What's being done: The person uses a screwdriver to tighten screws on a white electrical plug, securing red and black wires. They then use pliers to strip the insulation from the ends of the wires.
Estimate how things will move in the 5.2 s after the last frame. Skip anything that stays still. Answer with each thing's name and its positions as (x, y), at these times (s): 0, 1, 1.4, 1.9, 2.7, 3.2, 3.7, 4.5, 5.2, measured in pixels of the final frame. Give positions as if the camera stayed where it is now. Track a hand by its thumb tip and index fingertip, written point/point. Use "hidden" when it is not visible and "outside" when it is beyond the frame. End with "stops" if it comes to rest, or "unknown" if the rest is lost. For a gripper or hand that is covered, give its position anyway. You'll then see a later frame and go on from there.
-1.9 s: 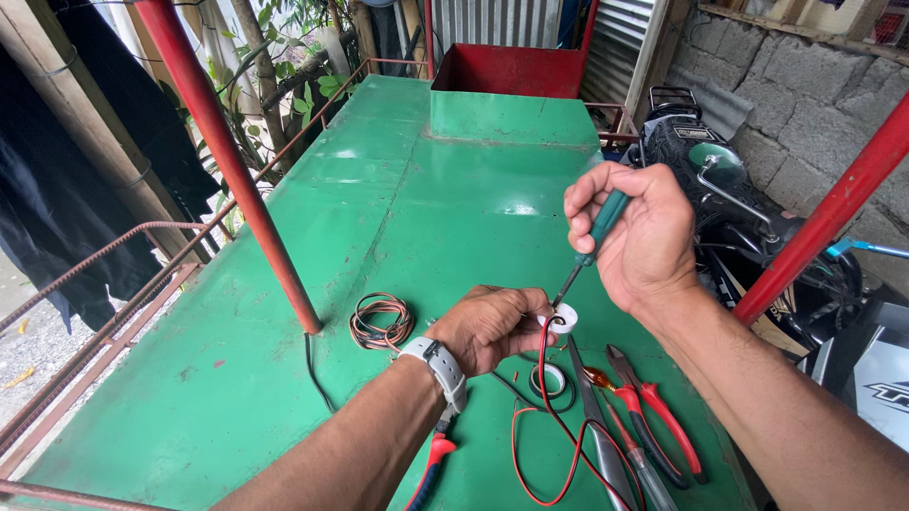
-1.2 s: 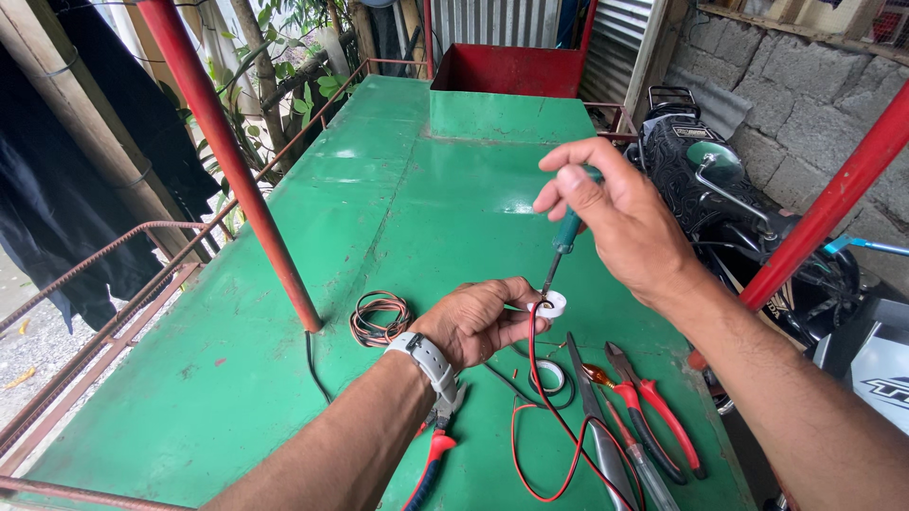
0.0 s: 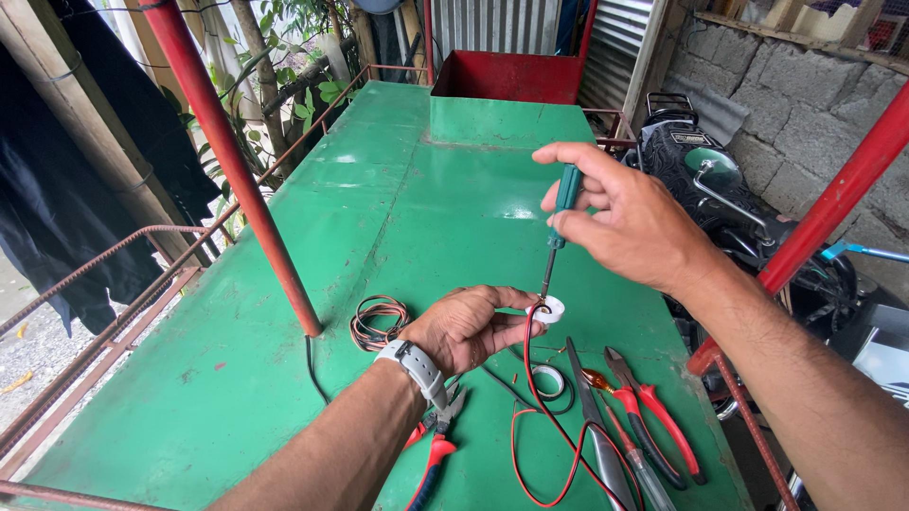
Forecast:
green-handled screwdriver: (560, 224) (554, 232) (554, 233) (551, 233) (551, 234) (552, 235) (550, 235) (547, 237) (546, 252)
white electrical plug: (547, 309) (540, 313) (540, 314) (540, 314) (540, 314) (538, 314) (536, 316) stops
left hand: (529, 299)/(539, 299) (523, 302)/(531, 302) (523, 303)/(532, 303) (523, 303)/(531, 304) (523, 302)/(531, 303) (520, 303)/(529, 303) (521, 304)/(531, 306) (516, 305)/(527, 308) (508, 308)/(517, 306)
right hand: (556, 220)/(538, 159) (564, 192)/(544, 166) (547, 199)/(538, 170) (555, 197)/(540, 168) (556, 194)/(536, 169) (553, 204)/(536, 170) (547, 201)/(532, 168) (545, 205)/(528, 174) (555, 230)/(529, 189)

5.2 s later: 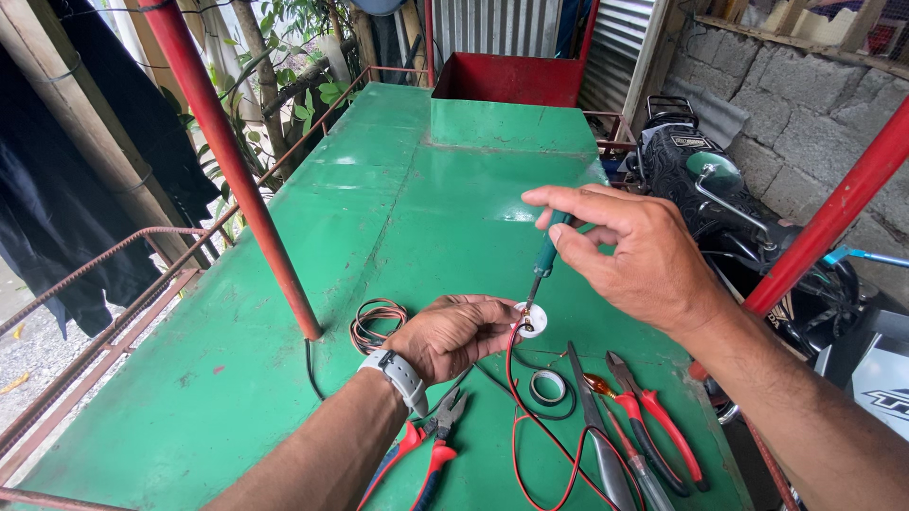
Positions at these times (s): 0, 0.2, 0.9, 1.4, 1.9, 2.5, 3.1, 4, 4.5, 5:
left hand: (509, 311)/(518, 309) (509, 312)/(518, 309) (507, 309)/(516, 306) (507, 309)/(516, 307) (507, 306)/(515, 308) (504, 305)/(519, 303) (518, 329)/(522, 305) (527, 319)/(528, 304) stops
right hand: (556, 233)/(530, 192) (551, 234)/(534, 198) (546, 248)/(531, 209) (555, 255)/(525, 204) (539, 251)/(521, 211) (551, 249)/(521, 203) (551, 253)/(518, 207) (562, 239)/(529, 197) (553, 241)/(532, 200) (544, 243)/(533, 209)

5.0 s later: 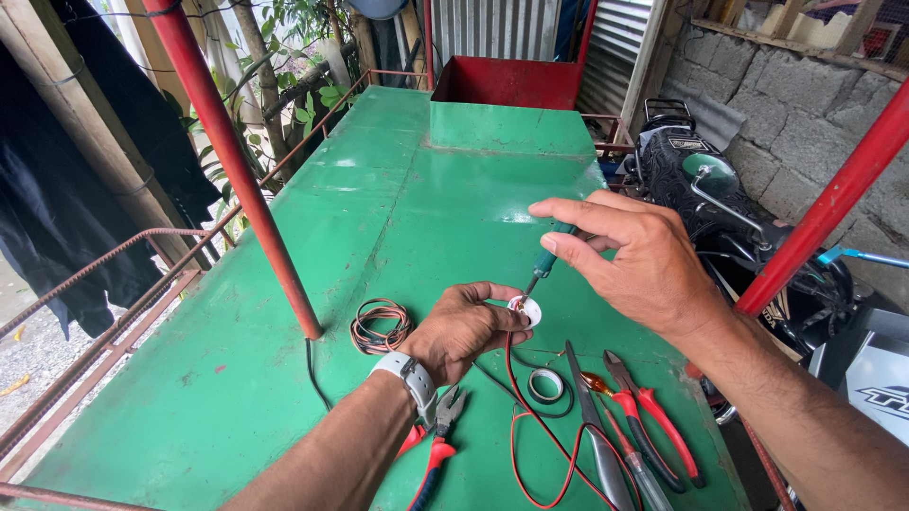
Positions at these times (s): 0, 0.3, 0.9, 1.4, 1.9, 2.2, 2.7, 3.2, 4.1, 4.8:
left hand: (525, 318)/(524, 300) (514, 304)/(520, 299) (512, 301)/(518, 300) (510, 296)/(517, 299) (513, 297)/(520, 300) (512, 294)/(517, 297) (512, 296)/(519, 300) (508, 303)/(519, 302) (510, 297)/(517, 302) (514, 297)/(521, 299)

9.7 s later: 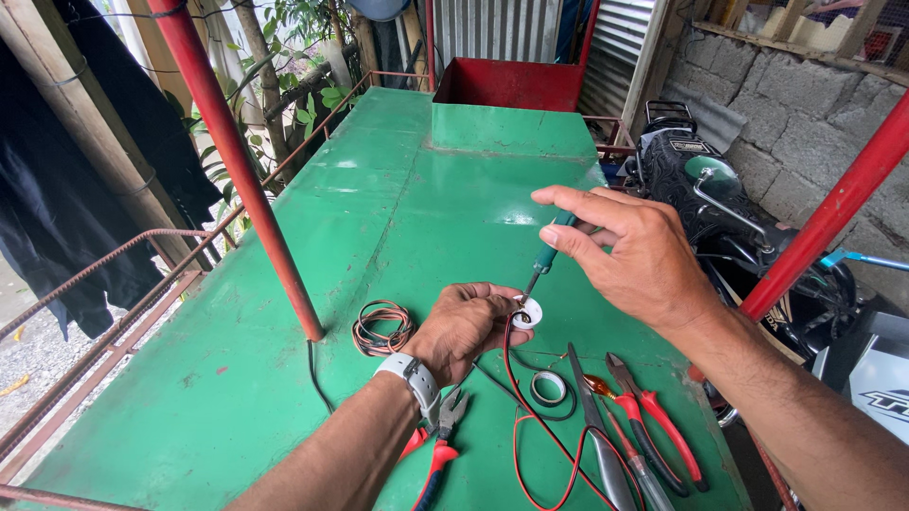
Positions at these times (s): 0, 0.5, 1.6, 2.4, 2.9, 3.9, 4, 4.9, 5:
green-handled screwdriver: (547, 254) (547, 247) (552, 237) (564, 229) (567, 223) (578, 223) (576, 223) (568, 232) (564, 231)
white electrical plug: (525, 312) (524, 309) (529, 301) (534, 296) (531, 292) (529, 292) (526, 291) (520, 294) (519, 296)
left hand: (513, 303)/(523, 298) (514, 297)/(525, 298) (515, 287)/(527, 290) (511, 289)/(531, 285) (509, 283)/(527, 279) (506, 281)/(528, 277) (505, 278)/(527, 274) stops
right hand: (547, 236)/(538, 194) (556, 228)/(540, 186) (549, 218)/(548, 189) (568, 206)/(563, 169) (582, 199)/(567, 161) (588, 197)/(581, 162) (588, 196)/(579, 161) (570, 210)/(579, 189) (569, 207)/(572, 171)

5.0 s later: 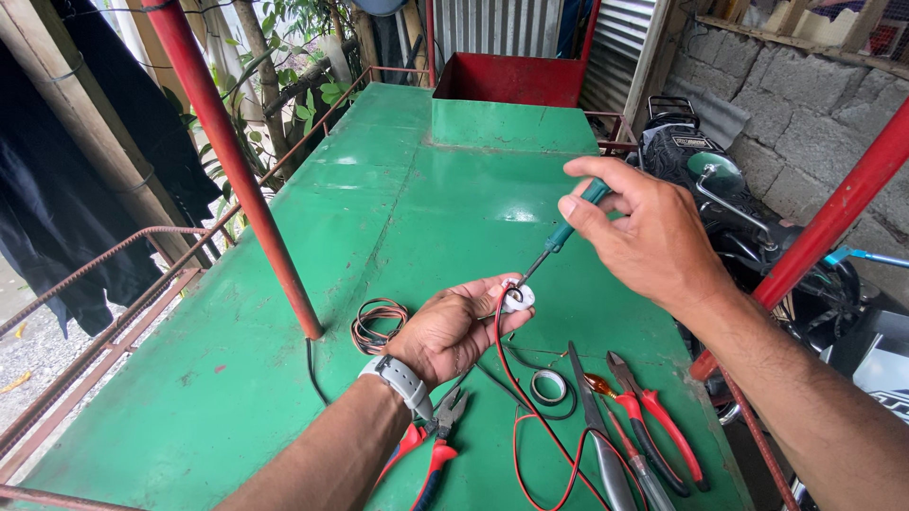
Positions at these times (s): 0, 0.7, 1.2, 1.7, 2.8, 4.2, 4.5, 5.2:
green-handled screwdriver: (562, 231) (559, 230) (556, 222) (563, 225) (563, 263) (602, 278) (577, 240) (563, 231)
white electrical plug: (517, 297) (518, 297) (516, 289) (519, 290) (512, 273) (520, 288) stops
left hand: (497, 280)/(520, 279) (495, 285)/(522, 280) (493, 278)/(518, 272) (498, 278)/(522, 272) (505, 267)/(507, 254) (507, 278)/(520, 274) stops
right hand: (568, 207)/(571, 171) (558, 205)/(566, 182) (566, 204)/(557, 164) (568, 199)/(571, 177) (516, 299)/(527, 274) (556, 256)/(544, 255) (581, 179)/(580, 214) (583, 169)/(568, 206)

